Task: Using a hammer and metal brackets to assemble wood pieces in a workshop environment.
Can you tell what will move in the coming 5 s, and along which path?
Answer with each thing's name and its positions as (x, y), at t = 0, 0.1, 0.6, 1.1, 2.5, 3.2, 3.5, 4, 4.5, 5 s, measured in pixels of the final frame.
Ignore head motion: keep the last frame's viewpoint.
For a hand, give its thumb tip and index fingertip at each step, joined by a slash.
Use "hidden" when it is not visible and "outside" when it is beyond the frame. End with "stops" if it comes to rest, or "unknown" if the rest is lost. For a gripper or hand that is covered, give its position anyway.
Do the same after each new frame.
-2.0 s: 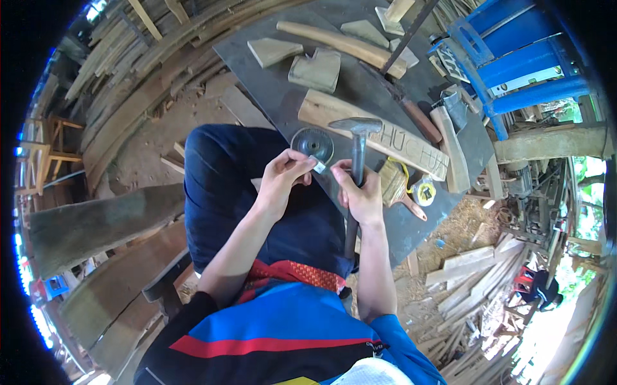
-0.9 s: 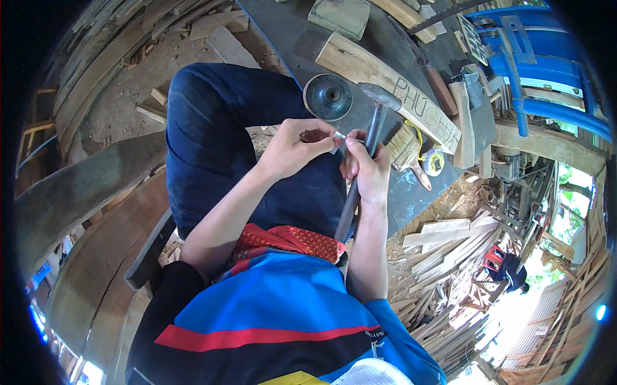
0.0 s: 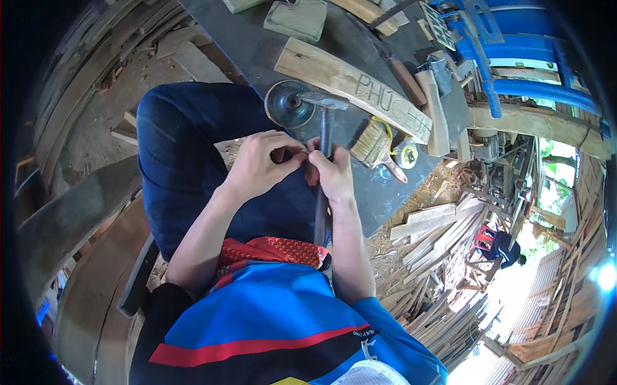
metal hammer with dark handle: (325, 152) (325, 151) (323, 151) (317, 147) (346, 181) (343, 179) stops
left hand: (298, 161)/(298, 150) (297, 160)/(297, 150) (294, 162)/(297, 151) (294, 157)/(293, 148) (305, 148)/(293, 141) (305, 149)/(293, 142) (305, 149)/(292, 142) (305, 148)/(292, 141) (312, 158)/(300, 135) (309, 158)/(300, 136)
right hand: (308, 151)/(307, 152) (307, 152)/(306, 154) (305, 153)/(304, 153) (302, 145)/(301, 151) (335, 176)/(342, 187) (330, 175)/(341, 188) (328, 175)/(340, 187) stops

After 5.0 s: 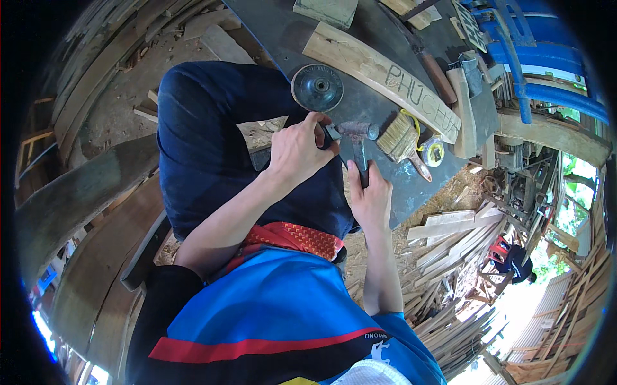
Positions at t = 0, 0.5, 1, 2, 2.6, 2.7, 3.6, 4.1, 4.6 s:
metal hammer with dark handle: (362, 170) (361, 172) (359, 175) hidden (359, 173) (358, 174) (357, 166) (360, 157) (365, 154)
small silver staple strip: (332, 132) (332, 132) (328, 135) (327, 134) (329, 138) (328, 138) (334, 145) (333, 140) (337, 150)
small silver staple strip: hidden hidden hidden hidden hidden hidden (329, 132) (345, 149) hidden
left hand: (332, 145)/(325, 122) (328, 139)/(314, 136) (325, 138)/(321, 143) (322, 137)/(320, 141) (324, 140)/(319, 144) (324, 141)/(319, 144) (328, 140)/(325, 144) (327, 147)/(324, 147) (329, 153)/(324, 150)

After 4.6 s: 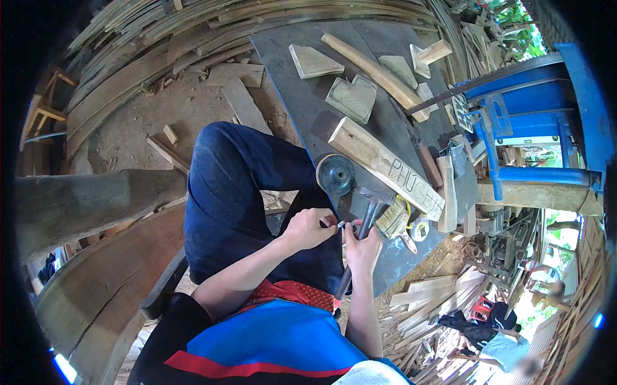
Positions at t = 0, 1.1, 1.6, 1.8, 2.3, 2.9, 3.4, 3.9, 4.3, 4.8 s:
metal hammer with dark handle: (363, 231) (367, 233) (372, 219) (359, 230) (360, 231) (410, 187) (384, 224) (372, 236) (365, 243) (364, 238)
small silver staple strip: (340, 225) (345, 223) (342, 213) (337, 216) (334, 216) (335, 207) (334, 214) (352, 200) stops
small silver staple strip: hidden hidden (347, 221) (345, 223) (347, 221) (365, 175) (381, 133) stops
left hand: (334, 227)/(329, 224) (341, 229)/(339, 224) (337, 218)/(335, 218) (333, 221)/(330, 219) (330, 221)/(327, 220) (330, 209)/(329, 208) (329, 218)/(326, 215) (346, 205)/(346, 198) (331, 207)/(330, 200) (338, 209)/(336, 201)
right hand: (348, 223)/(356, 225) (357, 228)/(359, 234) (357, 215)/(365, 215) (339, 227)/(354, 222) (343, 223)/(357, 223) (406, 166)/(402, 166) (387, 211)/(377, 209) (369, 230)/(368, 230) (357, 236)/(362, 237) (357, 231)/(363, 233)

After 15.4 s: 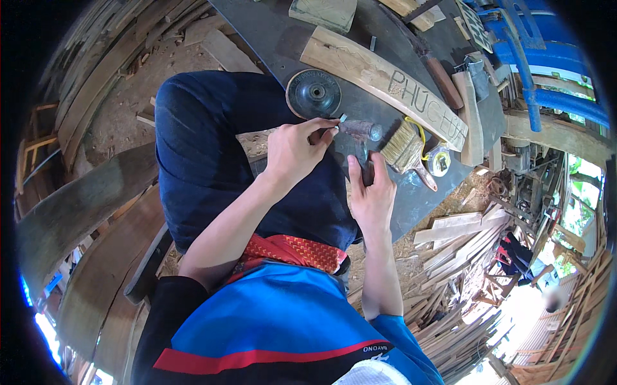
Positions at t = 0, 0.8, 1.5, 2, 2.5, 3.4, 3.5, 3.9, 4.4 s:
metal hammer with dark handle: (366, 170) (367, 170) (379, 152) (383, 140) (379, 141) (378, 149) (378, 149) (379, 148) (384, 159)
left hand: (331, 133)/(333, 122) (326, 136)/(332, 120) (340, 129)/(350, 106) (339, 116)/(341, 95) (337, 117)/(343, 91) (343, 129)/(348, 103) (342, 132)/(347, 106) (342, 132)/(350, 107) (341, 133)/(351, 113)
right hand: (350, 159)/(363, 162) (352, 159)/(364, 159) (362, 152)/(374, 145) (368, 139)/(380, 128) (365, 140)/(375, 132) (363, 148)/(374, 135) (365, 149)/(378, 138) (368, 148)/(380, 147) (466, 114)/(476, 112)

